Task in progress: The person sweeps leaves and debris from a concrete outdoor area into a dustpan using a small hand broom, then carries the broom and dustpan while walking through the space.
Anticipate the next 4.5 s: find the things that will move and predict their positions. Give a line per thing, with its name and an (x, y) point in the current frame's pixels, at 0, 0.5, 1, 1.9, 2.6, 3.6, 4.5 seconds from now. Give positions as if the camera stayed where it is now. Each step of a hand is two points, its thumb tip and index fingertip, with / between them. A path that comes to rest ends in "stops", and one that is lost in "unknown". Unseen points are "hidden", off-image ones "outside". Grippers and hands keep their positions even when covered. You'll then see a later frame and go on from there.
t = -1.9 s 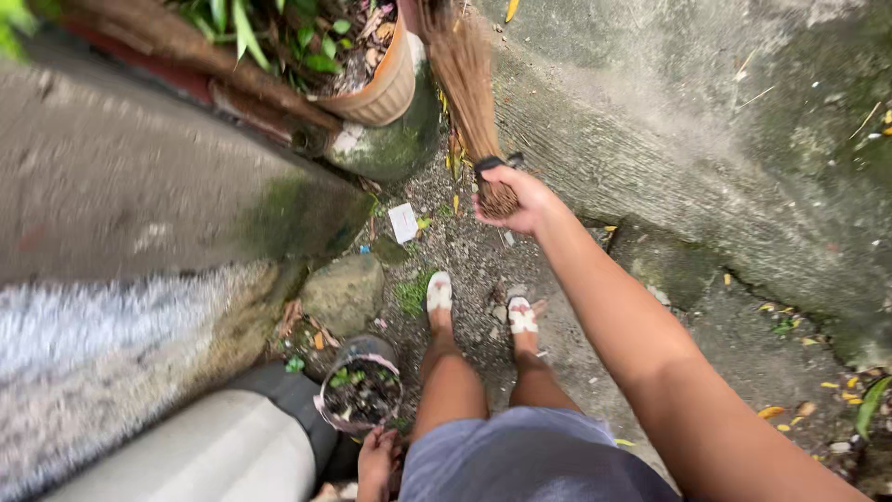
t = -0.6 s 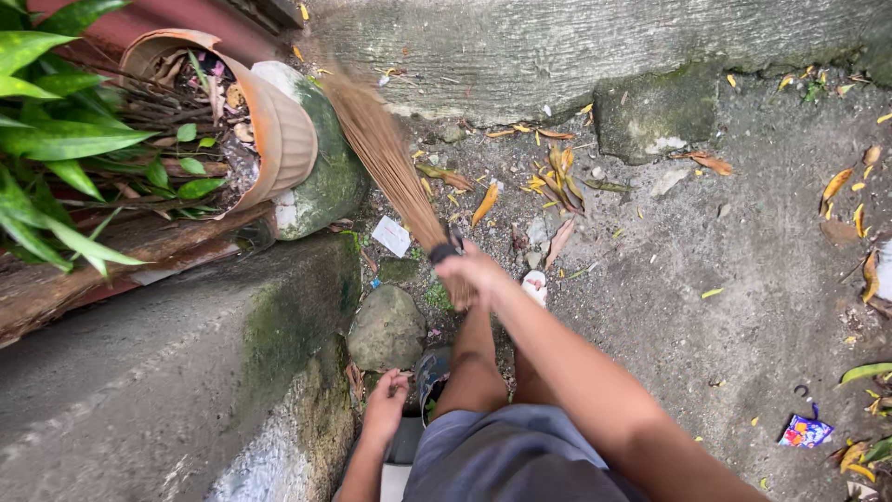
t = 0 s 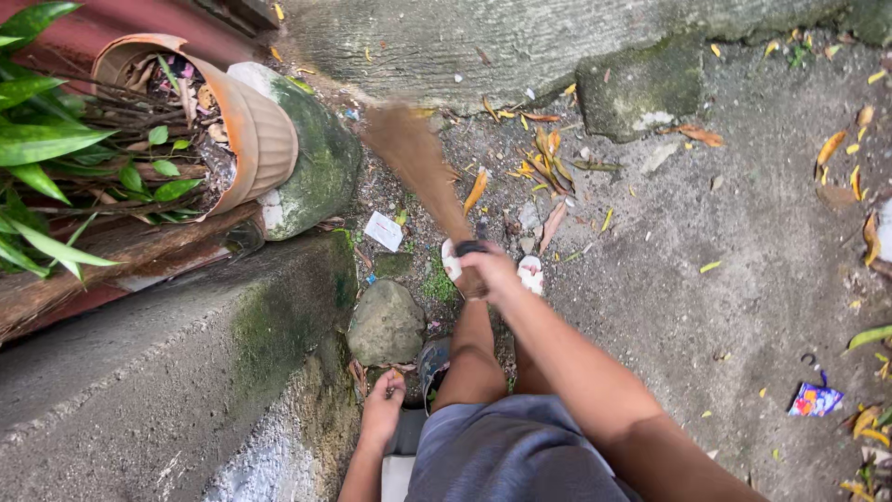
brown stick hand broom: (432, 192) (494, 270) (569, 311) (451, 209) (585, 248) (731, 436) (657, 339)
yellow leaves and debris: (544, 165) (728, 245) (745, 263) (709, 269) stops
left hand: (400, 388)/(393, 372) (401, 366)/(395, 350) (398, 331)/(394, 312) (388, 348)/(386, 326) (375, 356)/(369, 337) (417, 325)/(414, 308) (521, 312)/(523, 295)
right hand: (460, 261)/(467, 246) (503, 352)/(510, 328) (539, 371)/(549, 364) (457, 270)/(463, 254) (579, 320)/(580, 314) (664, 461)/(671, 459) (629, 419)/(613, 406)

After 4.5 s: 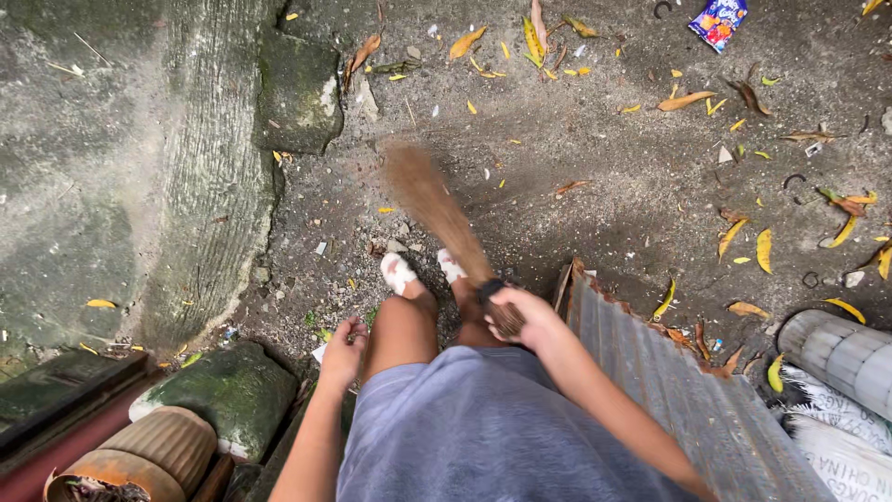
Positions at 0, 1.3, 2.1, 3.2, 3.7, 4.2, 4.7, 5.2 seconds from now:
brown stick hand broom: (449, 230) (544, 81) (390, 28) outside outside outside outside outside
yellow leaves and debris: (557, 49) outside (775, 124) stops
left hand: (363, 334)/(359, 319) (313, 184)/(308, 180) (357, 174)/(351, 166) (230, 10)/(228, 11) outside outside outside outside
right hand: (498, 299)/(496, 296) (493, 170)/(497, 176) (429, 106)/(430, 121) outside outside outside (512, 15)/(508, 34) (613, 8)/(604, 32)

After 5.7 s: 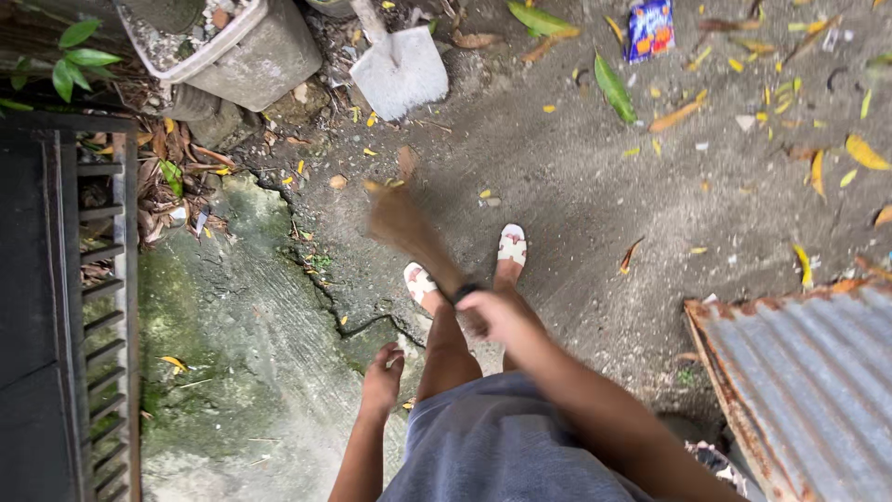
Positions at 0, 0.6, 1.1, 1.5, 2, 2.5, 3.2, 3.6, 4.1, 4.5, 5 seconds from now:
brown stick hand broom: (425, 251) (478, 239) (753, 82) (618, 76) (515, 48) (600, 30) outside outside (754, 118) (784, 127) outside
blue snack wrapper: (649, 29) (649, 29) (649, 29) (649, 29) outside outside stops
yellow leaves and debris: (767, 77) (767, 77) (767, 77) (801, 38) outside outside outside outside outside outside outside
left hand: (400, 359)/(395, 345) (416, 331)/(412, 319) (413, 302)/(408, 288) (414, 235)/(410, 220) (440, 172)/(436, 158) (469, 230)/(463, 219) (511, 178)/(504, 169) (513, 170)/(505, 157) (532, 147)/(525, 133) (559, 137)/(555, 124) (612, 87)/(605, 75)
right hand: (458, 304)/(465, 306) (540, 300)/(538, 294) (718, 179)/(732, 167) (649, 139)/(644, 149) (559, 113)/(556, 122) (657, 133)/(641, 129) (808, 54)/(789, 58) (868, 64)/(864, 68) (798, 187)/(773, 186) (816, 231)/(804, 229) (805, 276)/(828, 282)

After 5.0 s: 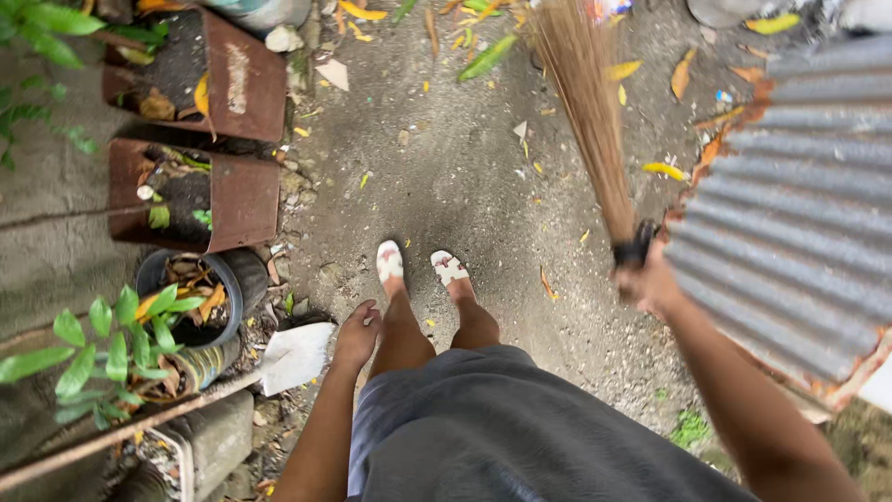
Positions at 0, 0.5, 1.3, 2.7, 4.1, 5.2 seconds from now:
brown stick hand broom: (596, 146) (558, 401) (553, 410) (580, 134) (715, 120) (772, 89)
yellow leaves and debris: (481, 28) outside stops
left hand: (377, 316)/(371, 301) (369, 252)/(369, 241) (352, 187)/(356, 178) (405, 129)/(405, 124) (516, 89)/(504, 81) (527, 112)/(517, 107)
right hand: (614, 269)/(638, 248) (550, 401)/(537, 410) (515, 431)/(501, 439) (543, 159)/(530, 162) (710, 202)/(694, 202) (765, 156)/(765, 148)

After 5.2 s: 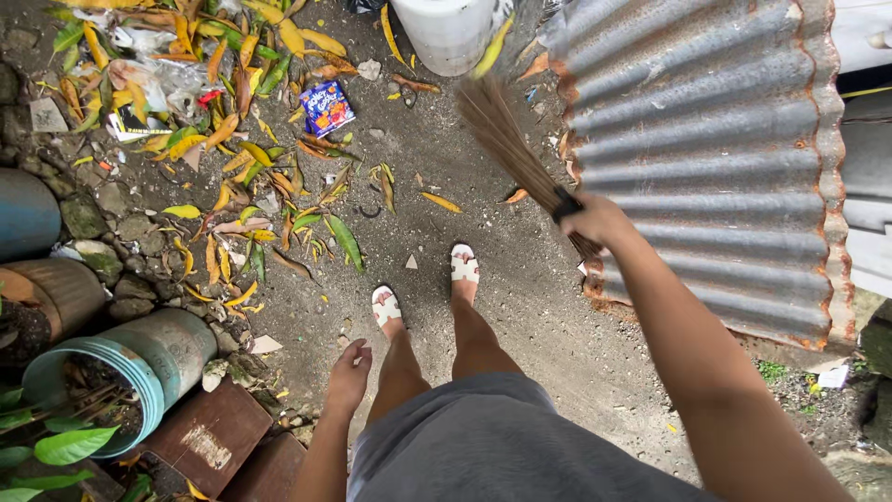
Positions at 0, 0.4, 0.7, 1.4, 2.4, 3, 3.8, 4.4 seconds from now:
brown stick hand broom: (527, 165) (576, 127) (478, 200) (413, 243) (318, 332) (354, 214) (333, 323) (231, 307)
yellow leaves and debris: (216, 119) (216, 119) (216, 119) (216, 119) (103, 194) (102, 183) stops
left hand: (368, 353)/(363, 341) (368, 347)/(361, 335) (373, 334)/(368, 320) (369, 347)/(364, 334) (323, 392)/(320, 383) (414, 372)/(410, 369) (433, 372)/(429, 372) (378, 386)/(379, 384)
right hand: (565, 232)/(568, 203) (606, 217)/(616, 193) (524, 261)/(529, 246) (451, 293)/(449, 296) (385, 374)/(393, 363) (448, 197)/(458, 195) (371, 284)/(383, 274) (261, 273)/(276, 261)

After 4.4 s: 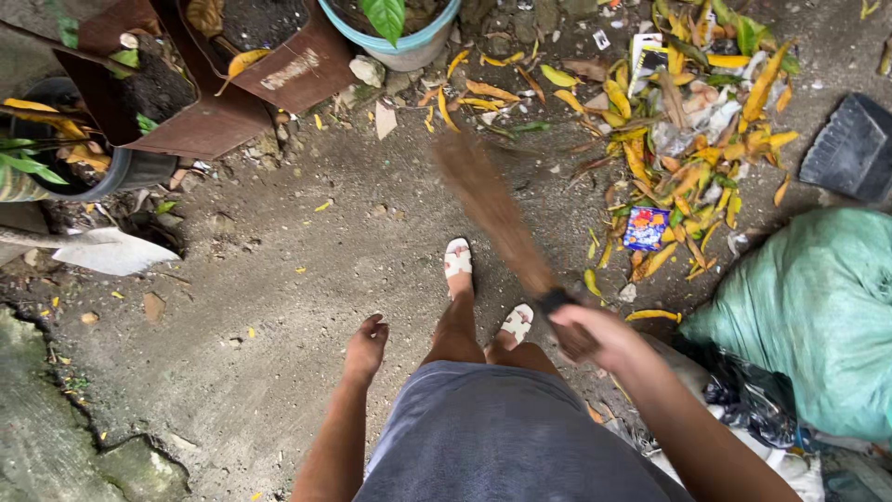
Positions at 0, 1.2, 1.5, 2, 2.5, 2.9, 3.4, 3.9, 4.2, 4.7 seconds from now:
brown stick hand broom: (511, 240) (592, 167) (545, 112) (637, 150) (625, 151) (619, 198) (634, 215) (550, 109) (618, 165) (671, 175)
yellow leaves and debris: (683, 132) (710, 95) (727, 81) (800, 53) (770, 93) (766, 107) (733, 128) (738, 115) (738, 115) (761, 127)
left hand: (384, 328)/(378, 317) (411, 288)/(405, 278) (431, 296)/(424, 288) (432, 283)/(424, 275) (419, 285)/(412, 273) (410, 288)/(403, 281) (395, 283)/(390, 274) (395, 294)/(392, 287) (414, 289)/(407, 282) (455, 233)/(449, 226)
right hand: (558, 317)/(556, 314) (622, 223)/(617, 232) (583, 193)/(579, 194) (635, 224)/(626, 234) (650, 221)/(646, 230) (632, 286)/(629, 278) (633, 271)/(628, 275) (577, 183)/(573, 192) (623, 244)/(615, 247) (668, 250)/(659, 248)

